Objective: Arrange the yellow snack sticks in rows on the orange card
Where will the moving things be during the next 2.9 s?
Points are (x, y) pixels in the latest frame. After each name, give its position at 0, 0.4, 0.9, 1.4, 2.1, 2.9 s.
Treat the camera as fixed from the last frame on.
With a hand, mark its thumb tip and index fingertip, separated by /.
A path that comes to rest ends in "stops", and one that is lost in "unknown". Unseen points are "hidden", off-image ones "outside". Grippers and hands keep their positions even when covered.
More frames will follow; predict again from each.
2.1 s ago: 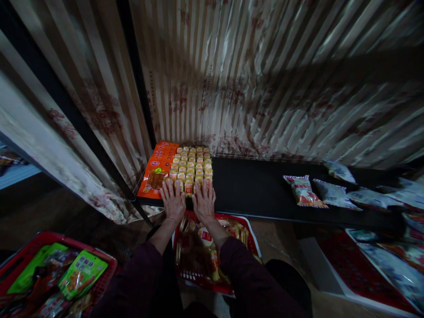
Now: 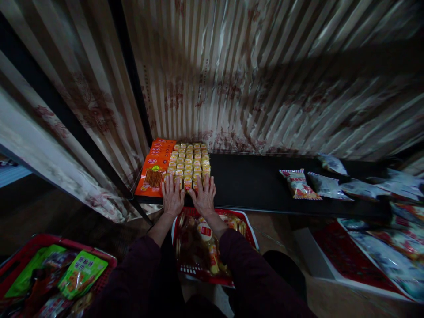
left hand: (182, 190)/(178, 178) (183, 201)/(182, 188) (197, 227)/(200, 215) (207, 247)/(208, 233) (201, 251)/(201, 241) (196, 250)/(198, 237)
right hand: (192, 190)/(198, 177) (194, 199)/(198, 185) (202, 222)/(201, 206) (212, 239)/(213, 224) (215, 247)/(210, 236) (216, 244)/(213, 230)

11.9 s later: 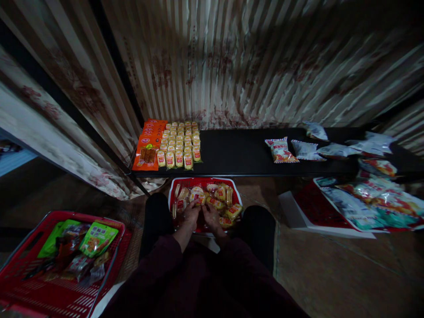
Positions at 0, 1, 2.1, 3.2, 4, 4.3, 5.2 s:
yellow snack packet with red label: (200, 202) (203, 196) (206, 175) (202, 161) (199, 159) stops
left hand: (201, 207)/(199, 199) (202, 204)/(202, 198) (201, 186)/(203, 178) (199, 174)/(199, 164) (196, 174)/(198, 164) (193, 175)/(196, 164) (190, 173)/(195, 165)

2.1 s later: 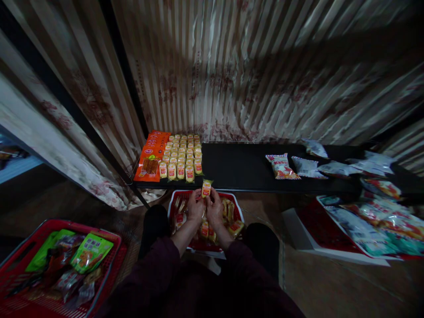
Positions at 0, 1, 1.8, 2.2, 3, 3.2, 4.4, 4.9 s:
yellow snack packet with red label: (206, 188) (203, 173) (199, 171) stops
left hand: (202, 200)/(203, 191) (199, 188)/(200, 177) (196, 187)/(199, 177) (193, 188)/(197, 177) (191, 186)/(195, 178) (190, 187)/(195, 178) (209, 230)/(209, 221) (205, 238)/(209, 227)
right hand: (208, 196)/(208, 187) (205, 180)/(205, 172) (202, 178)/(202, 171) (201, 176)/(202, 169) (200, 175)/(202, 169) (200, 176)/(202, 169) (216, 205)/(215, 196) (212, 226)/(212, 214)

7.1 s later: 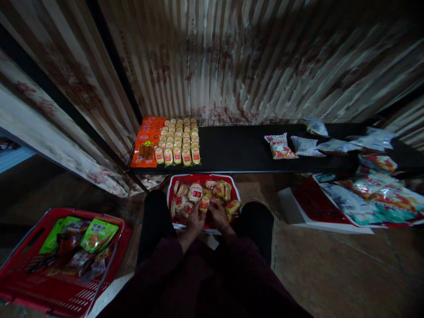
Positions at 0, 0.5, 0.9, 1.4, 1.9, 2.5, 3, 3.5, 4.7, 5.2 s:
left hand: (202, 212)/(202, 202) (200, 214)/(204, 203) (199, 213)/(202, 200) (200, 210)/(203, 198) (200, 209)/(203, 196) (202, 207)/(203, 196) (204, 205)/(202, 196) (204, 203)/(200, 196) (195, 202)/(195, 194) (196, 202)/(194, 196)
right hand: (208, 204)/(211, 201) (207, 205)/(206, 196) (208, 209)/(204, 196) (207, 211)/(204, 195) (207, 210)/(205, 192) (208, 210)/(204, 192) (208, 209)/(204, 193) (207, 206)/(204, 195) stops

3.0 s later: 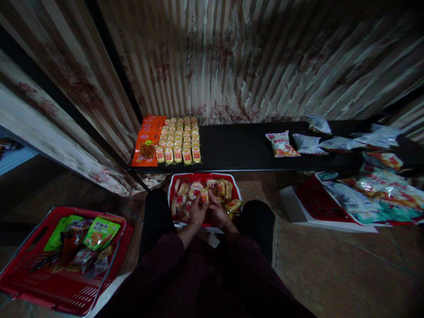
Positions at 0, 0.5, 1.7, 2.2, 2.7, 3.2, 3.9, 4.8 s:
left hand: (205, 204)/(203, 195) (204, 202)/(201, 195) (195, 201)/(196, 193) (197, 201)/(195, 194) unknown
right hand: (208, 208)/(205, 192) (208, 204)/(204, 193) (208, 203)/(203, 196) (209, 202)/(205, 195) (208, 203)/(202, 200) (205, 205)/(202, 201) (206, 205)/(203, 200) (206, 203)/(206, 199)

